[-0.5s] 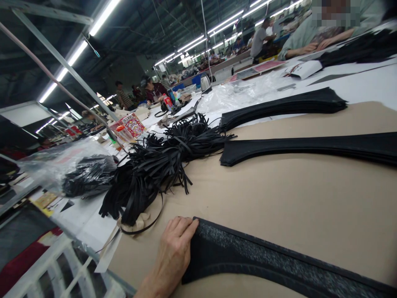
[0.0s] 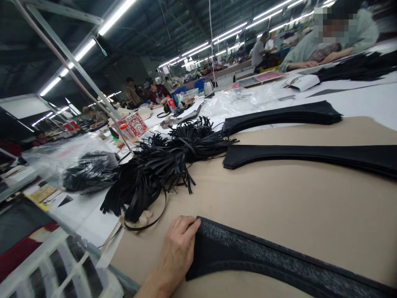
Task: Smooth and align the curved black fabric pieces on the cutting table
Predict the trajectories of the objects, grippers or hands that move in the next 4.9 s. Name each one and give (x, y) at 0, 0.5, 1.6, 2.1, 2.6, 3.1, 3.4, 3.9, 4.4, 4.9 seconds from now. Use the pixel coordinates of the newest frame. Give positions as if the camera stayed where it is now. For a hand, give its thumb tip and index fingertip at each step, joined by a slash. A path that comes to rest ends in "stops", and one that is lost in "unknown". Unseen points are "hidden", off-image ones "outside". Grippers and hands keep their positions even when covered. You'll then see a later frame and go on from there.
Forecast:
curved black fabric piece with grey glue band: (292, 269) (266, 257) (286, 264) (295, 270) stops
thin black edging strip: (294, 252) (264, 243) (284, 247) (295, 255) (294, 254) (294, 251) (295, 252) stops
left hand: (192, 230)/(203, 223) (190, 227)/(190, 214) (203, 236)/(221, 229) (210, 236)/(226, 233) (243, 264)/(259, 252) (244, 264)/(259, 253) (241, 262)/(260, 252) (246, 265)/(260, 252) (247, 262)/(259, 253) (249, 264)/(260, 252)

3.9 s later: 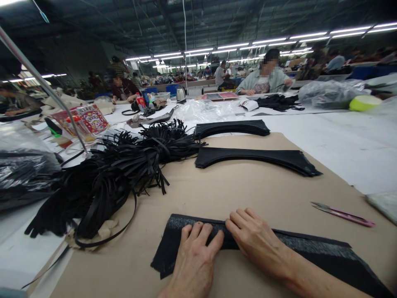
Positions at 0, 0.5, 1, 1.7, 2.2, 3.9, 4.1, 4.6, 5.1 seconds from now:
curved black fabric piece with grey glue band: (247, 237) (247, 236) (248, 238) (249, 239) (239, 240) (281, 251) (278, 245) (279, 243) (266, 239)
thin black edging strip: (247, 224) (247, 225) (248, 225) (249, 225) (239, 225) (265, 236) (265, 230) (268, 228) (260, 224)
left hand: (215, 245)/(225, 232) (216, 243)/(225, 232) (218, 244)/(225, 231) (217, 245)/(225, 232) (220, 251)/(223, 233) (252, 234)/(243, 234) (241, 219)/(235, 223) (221, 212)/(213, 211) (211, 208)/(204, 204)
right hand: (233, 224)/(231, 233) (235, 225)/(229, 229) (233, 223)/(233, 232) (228, 226)/(224, 227) (214, 217)/(213, 225) (268, 245)/(262, 242) (292, 227)/(279, 223) (323, 238)/(318, 232) (325, 238)/(309, 236)

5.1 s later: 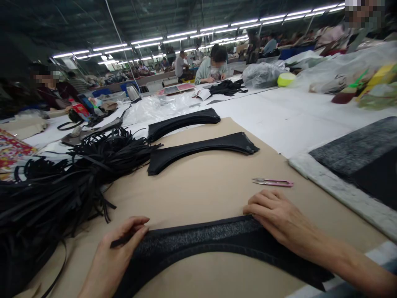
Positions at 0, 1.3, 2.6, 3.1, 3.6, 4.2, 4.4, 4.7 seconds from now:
curved black fabric piece with grey glue band: (208, 238) (203, 237) (194, 239) (193, 239) (191, 239) (189, 239) stops
thin black edging strip: (198, 225) (200, 224) (194, 225) (192, 225) (190, 226) (189, 226) stops
left hand: (149, 226)/(148, 221) (151, 228)/(154, 220) (147, 231)/(156, 221) (149, 232)/(157, 220) (149, 234)/(157, 221) (147, 233)/(156, 221) (147, 233)/(156, 221) (142, 235)/(149, 220)
right hand: (256, 213)/(245, 216) (250, 233)/(224, 226) (243, 233)/(219, 227) unknown

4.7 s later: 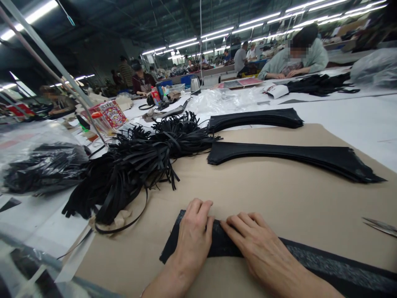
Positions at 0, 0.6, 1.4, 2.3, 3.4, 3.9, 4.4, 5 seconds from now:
curved black fabric piece with grey glue band: (257, 245) (251, 242) (249, 242) (249, 244) (248, 247) (247, 247) (251, 248) (254, 250)
thin black edging strip: (257, 231) (252, 229) (249, 228) (251, 229) (253, 232) stops
left hand: (207, 215)/(213, 205) (184, 210)/(189, 209) (179, 211)/(185, 203) (169, 217)/(180, 213) (186, 214)/(194, 216) (183, 213)/(192, 218) (184, 218)/(192, 223) (170, 225)/(189, 224)
right hand: (237, 236)/(222, 231) (240, 237)/(224, 230) (242, 236)/(222, 230) (240, 235)/(221, 229) (206, 216)/(204, 220) (207, 218)/(205, 224) (211, 225)/(208, 230) (209, 235)/(213, 237)

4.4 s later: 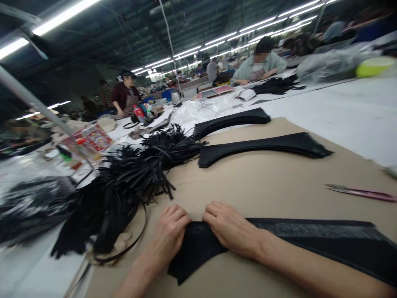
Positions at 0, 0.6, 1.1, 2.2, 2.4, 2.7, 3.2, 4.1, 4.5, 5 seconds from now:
curved black fabric piece with grey glue band: (245, 233) (249, 235) (252, 234) (249, 231) (249, 231) (251, 231) (255, 231) (263, 232) (265, 232) (272, 231)
thin black edging strip: (247, 219) (246, 221) (251, 221) (249, 219) (249, 219) (249, 220) (253, 222) (261, 223) (263, 223) (270, 223)
left hand: (183, 223)/(191, 226) (170, 235)/(188, 228) unknown
right hand: (209, 223)/(206, 228) (208, 232)/(212, 234) (217, 232)/(221, 234) (230, 230)/(228, 231) (235, 230)/(235, 233) (242, 230)/(244, 234) (254, 230)/(256, 233) (281, 229)/(277, 229) (285, 231)/(282, 230) (309, 233)/(306, 233)

